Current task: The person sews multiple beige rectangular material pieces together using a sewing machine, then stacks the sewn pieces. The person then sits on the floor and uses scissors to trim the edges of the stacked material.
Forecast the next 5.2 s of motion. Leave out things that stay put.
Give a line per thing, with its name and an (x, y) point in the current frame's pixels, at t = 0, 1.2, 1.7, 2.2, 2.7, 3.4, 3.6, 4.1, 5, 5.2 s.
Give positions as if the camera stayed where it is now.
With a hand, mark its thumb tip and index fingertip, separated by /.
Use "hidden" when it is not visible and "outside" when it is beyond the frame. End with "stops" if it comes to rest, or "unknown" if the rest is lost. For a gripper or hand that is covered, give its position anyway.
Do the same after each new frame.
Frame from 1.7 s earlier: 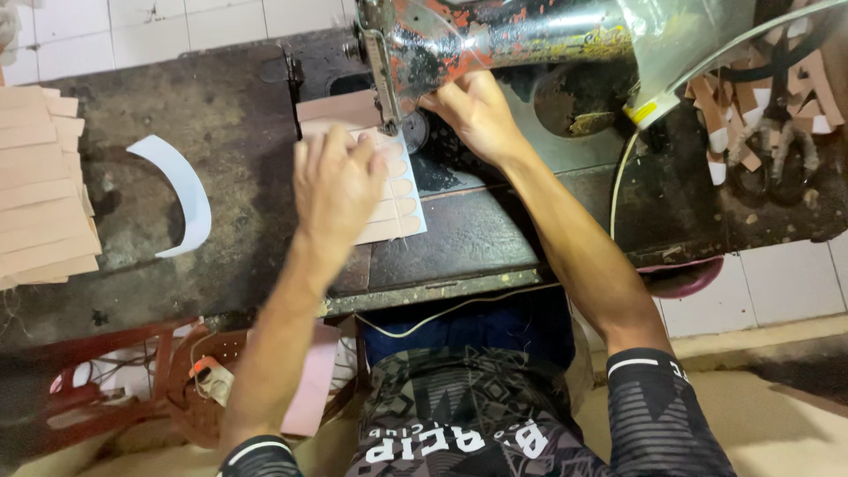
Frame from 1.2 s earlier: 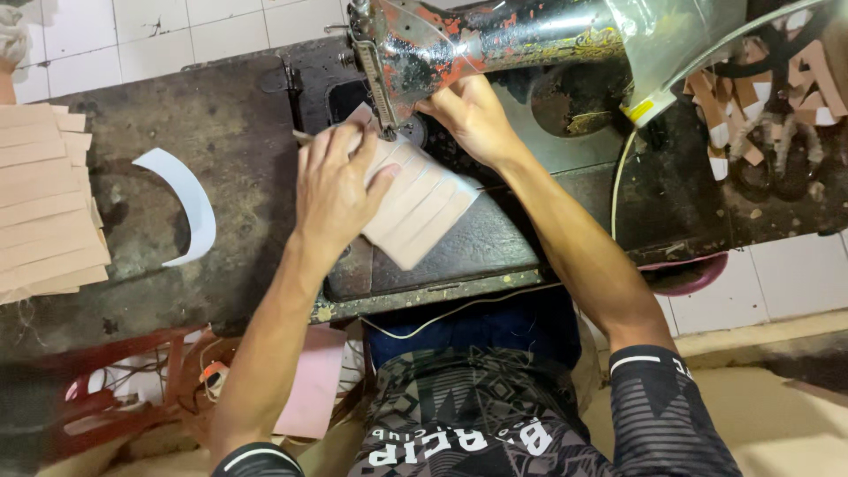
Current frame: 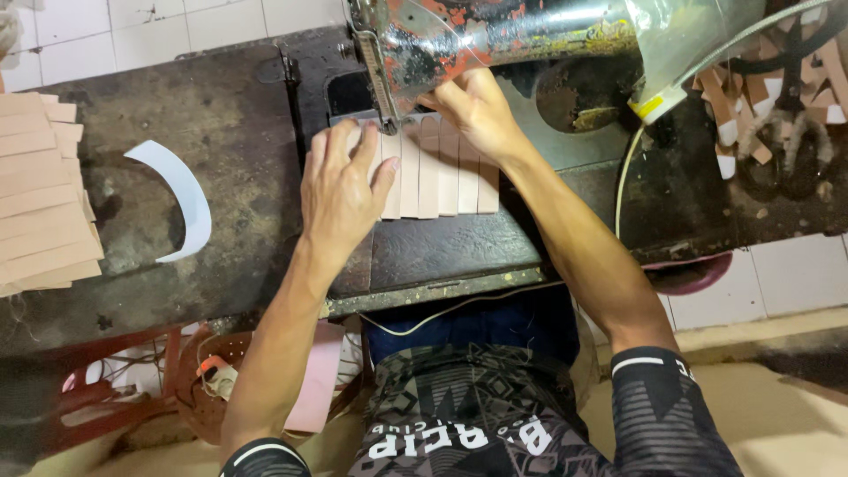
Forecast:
panel of beige strips on white backing: (416, 166) (416, 157) (418, 155) (425, 115) (427, 112) (426, 106) (426, 104) (425, 99) (425, 96) (425, 92)
left hand: (395, 165)/(372, 125) (390, 156)/(372, 116) (394, 153)/(372, 111) (395, 158)/(382, 108) (393, 158)/(377, 106) (392, 152)/(379, 108) (391, 151)/(378, 108) (390, 154)/(381, 105) (388, 150)/(384, 108) (386, 148)/(383, 107)

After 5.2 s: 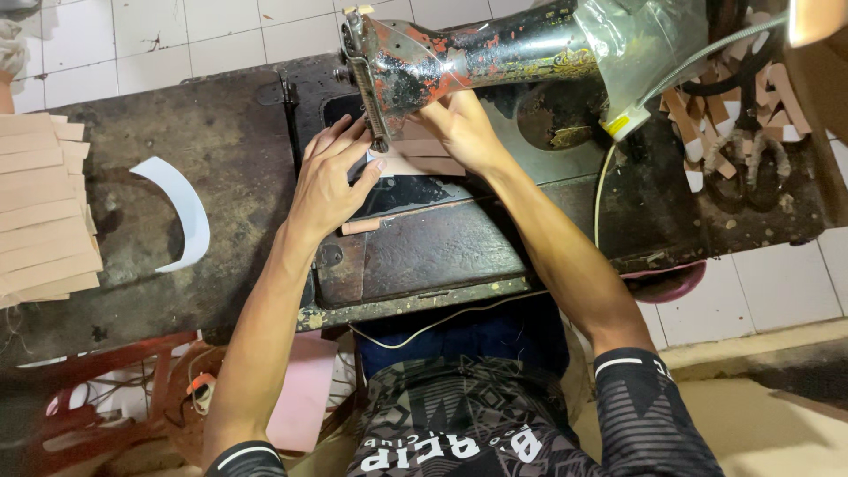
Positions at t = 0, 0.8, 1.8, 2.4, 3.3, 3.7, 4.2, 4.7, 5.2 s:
panel of beige strips on white backing: (415, 114) (413, 100) (336, 132) (324, 148) (342, 193) (345, 193) (325, 183) (326, 189) (329, 183)
left hand: (379, 165)/(376, 127) (378, 157)/(374, 124) (363, 157)/(370, 131) (367, 159)/(365, 148) (364, 171)/(365, 139) (370, 165)/(366, 134) (381, 185)/(365, 153) (360, 138)/(357, 124) (385, 168)/(385, 154)
right hand: (415, 97)/(403, 82) (423, 87)/(405, 73) (420, 95)/(404, 77) (426, 95)/(409, 79) (424, 95)/(409, 83) (423, 95)/(409, 78) (416, 130)/(403, 102) (558, 201)/(548, 190) (784, 79)/outside

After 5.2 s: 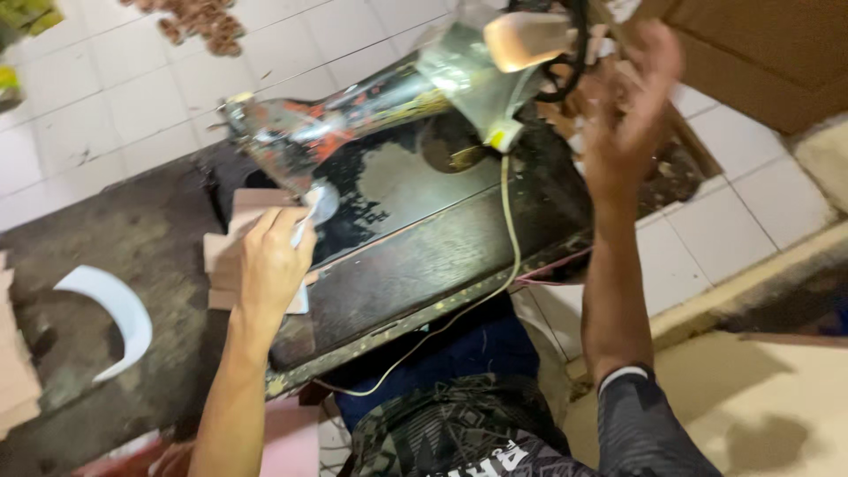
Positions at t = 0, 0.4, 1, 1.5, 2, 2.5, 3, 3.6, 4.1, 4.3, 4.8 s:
panel of beige strips on white backing: (260, 249) (276, 259) (271, 232) (260, 209) (257, 208) (257, 205) (257, 206) (256, 204) (252, 209) (246, 217) (254, 232)
black sewing machine handwheel: (559, 40) (541, 37) (551, 45) (536, 43) (504, 61) stops
left hand: (310, 223)/(308, 210) (311, 282)/(324, 263) (319, 260)/(320, 237) (305, 231)/(300, 224) (303, 229)/(298, 221) (301, 228)/(298, 218) (298, 227)/(294, 220) (295, 225)/(292, 215) (296, 223)/(291, 217) (294, 221)/(291, 215) (309, 226)/(299, 222)
right hand: (604, 77)/(645, 42) outside (582, 29)/(579, 23) (578, 45)/(582, 32) (581, 75)/(603, 41) (334, 121)/(328, 117) (340, 150)/(323, 140) (336, 148)/(316, 143) stops

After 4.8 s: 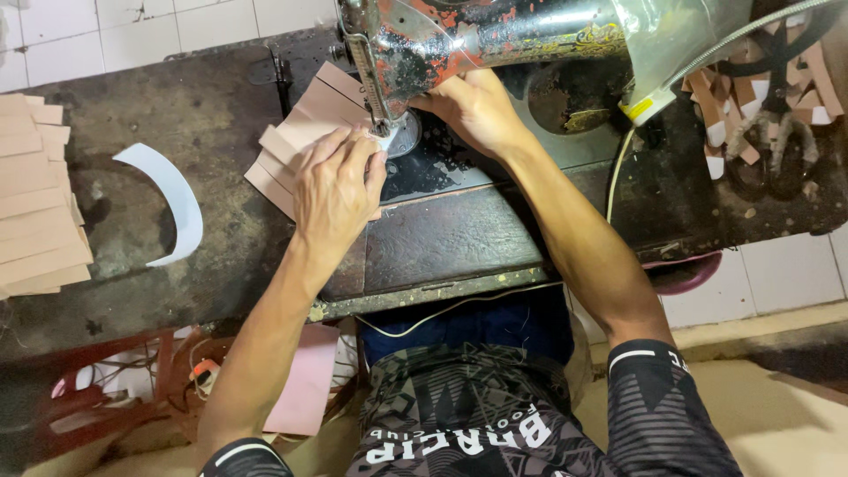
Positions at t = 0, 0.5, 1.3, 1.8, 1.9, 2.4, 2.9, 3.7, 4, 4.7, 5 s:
panel of beige strips on white backing: (322, 148) (324, 157) (350, 185) (411, 186) (413, 182) (410, 181) (410, 183) (429, 151) (431, 148) (429, 146) (427, 122)
left hand: (381, 155)/(371, 147) (360, 141)/(366, 127) (361, 144)/(369, 114) (392, 177)/(369, 137) (387, 172)/(370, 137) (383, 153)/(369, 143) (366, 141)/(363, 128) (376, 144)/(373, 121) (377, 143)/(370, 118) (376, 141)/(372, 115) (388, 164)/(379, 148)
right hand: (431, 73)/(408, 57) (429, 74)/(408, 61) (438, 81)/(418, 71) (433, 78)/(420, 75) (432, 76)/(423, 78) (430, 74)/(419, 76) stops

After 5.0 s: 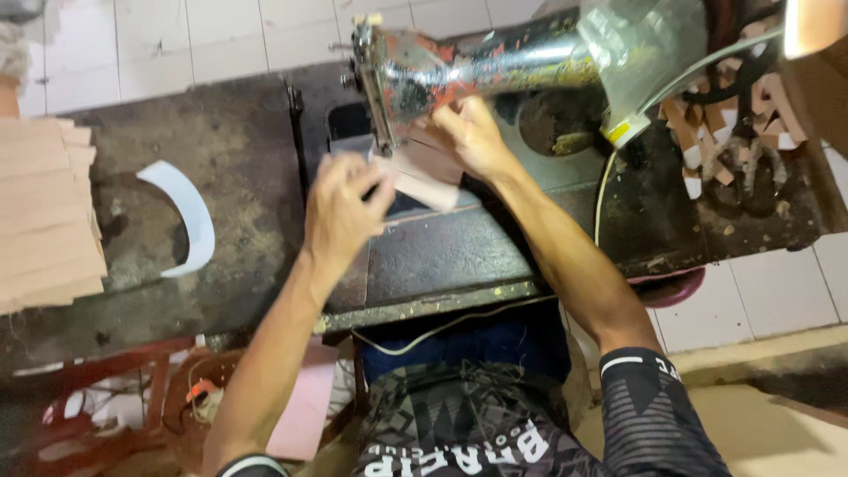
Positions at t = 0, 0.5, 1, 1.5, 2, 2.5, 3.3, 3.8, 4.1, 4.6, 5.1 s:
panel of beige strips on white backing: (427, 146) (420, 123) (422, 117) (420, 110) (423, 108) (425, 107) (422, 106) (419, 101) (417, 98) (413, 96) (322, 139)
left hand: (390, 184)/(382, 169) (389, 177)/(379, 141) (381, 166)/(380, 137) (379, 170)/(380, 138) (378, 165)/(377, 132) (376, 167)/(379, 135) (377, 165)/(383, 134) (376, 163)/(380, 138) (377, 162)/(381, 135) (377, 161)/(383, 133) (383, 174)/(369, 167)
right hand: (430, 107)/(418, 101) (425, 110)/(412, 93) (428, 111)/(412, 92) (426, 109)/(408, 96) (421, 107)/(417, 60) (424, 101)/(408, 88) (427, 103)/(413, 86) (425, 104)/(411, 91) (423, 103)/(414, 98) (427, 104)/(419, 101) (426, 106)/(415, 90)

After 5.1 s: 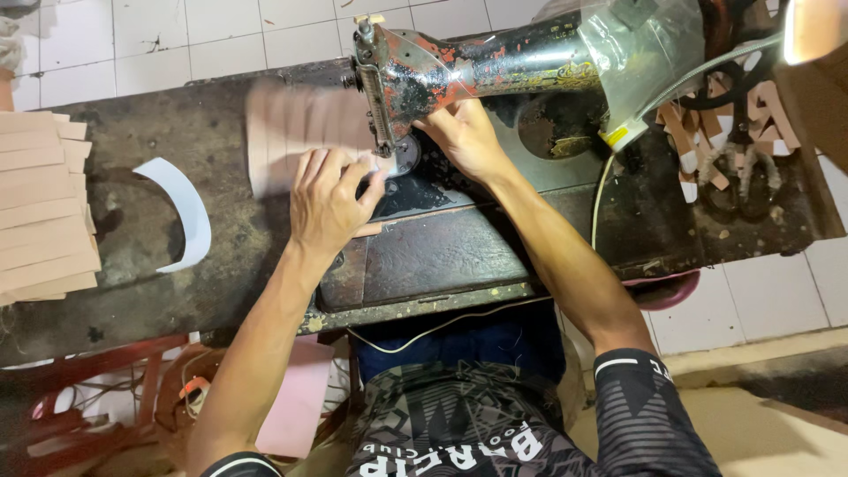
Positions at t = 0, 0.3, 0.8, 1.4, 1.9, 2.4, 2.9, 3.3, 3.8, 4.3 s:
panel of beige strips on white backing: (322, 136) (321, 142) (318, 144) (321, 133) (326, 117) (323, 137) (321, 130) (317, 140) (321, 177) (326, 188)
left hand: (382, 173)/(368, 166) (371, 167)/(374, 156) (373, 182)/(364, 143) (298, 174)/(310, 140) (281, 150)/(240, 97) (345, 160)/(346, 147) (366, 158)/(375, 145) (365, 158)/(373, 142) (375, 171)/(368, 144) (389, 177)/(368, 155)
right hand: (426, 106)/(416, 90) (425, 113)/(411, 101) (434, 104)/(419, 106) (436, 104)/(421, 102) (429, 110)/(431, 111) (431, 103)/(418, 76) (431, 107)/(420, 91) (430, 109)/(422, 106) (428, 104)/(417, 105) (427, 105)/(414, 101)

